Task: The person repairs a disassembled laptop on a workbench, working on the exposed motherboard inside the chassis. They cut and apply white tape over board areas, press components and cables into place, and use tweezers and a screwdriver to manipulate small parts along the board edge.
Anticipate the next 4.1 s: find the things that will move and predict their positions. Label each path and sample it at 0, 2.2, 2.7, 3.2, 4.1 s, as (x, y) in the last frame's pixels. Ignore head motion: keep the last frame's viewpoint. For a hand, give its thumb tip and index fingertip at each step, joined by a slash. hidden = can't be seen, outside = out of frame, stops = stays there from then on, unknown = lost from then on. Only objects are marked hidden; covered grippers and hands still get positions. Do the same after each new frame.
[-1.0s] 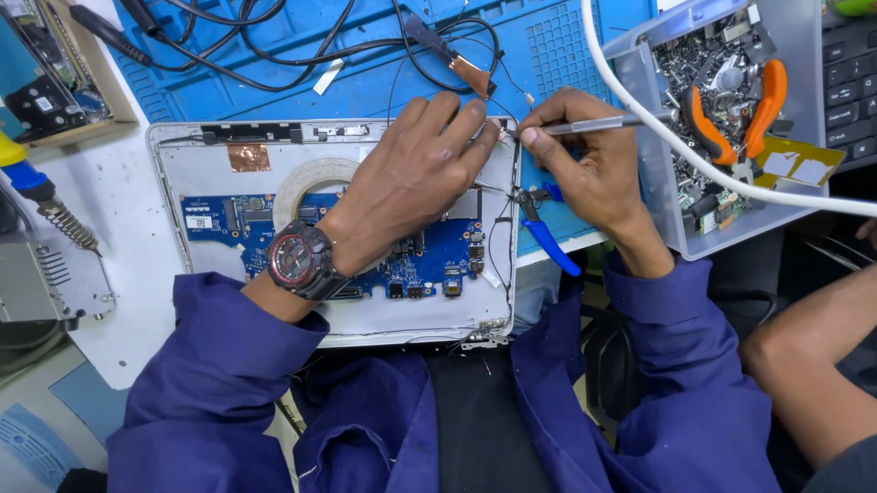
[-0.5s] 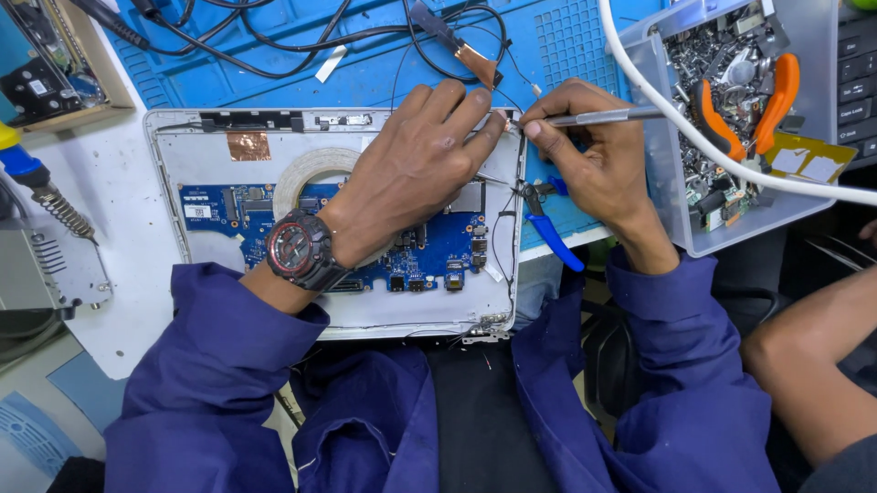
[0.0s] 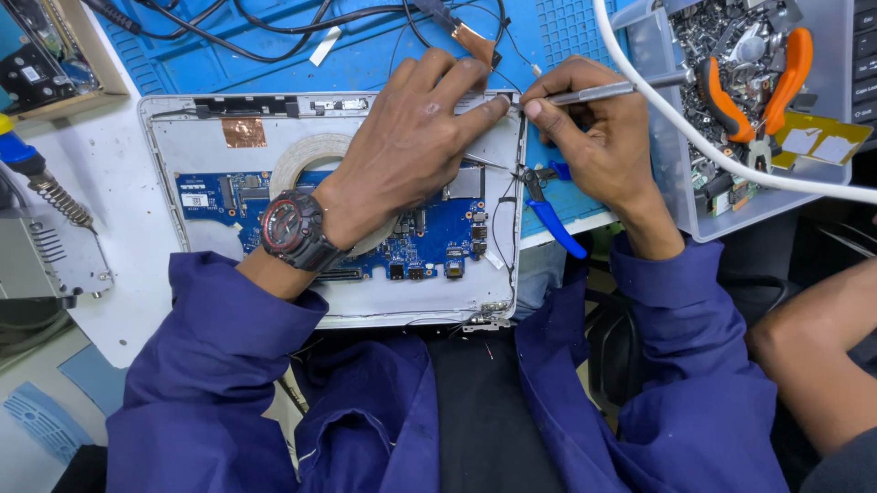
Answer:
silver craft knife: (599, 93) (533, 173) (540, 165) (533, 174) (584, 166)
right hand: (526, 97)/(528, 104) (500, 125)/(498, 124) (523, 116)/(498, 120) (514, 125)/(500, 119) (560, 114)/(538, 120)

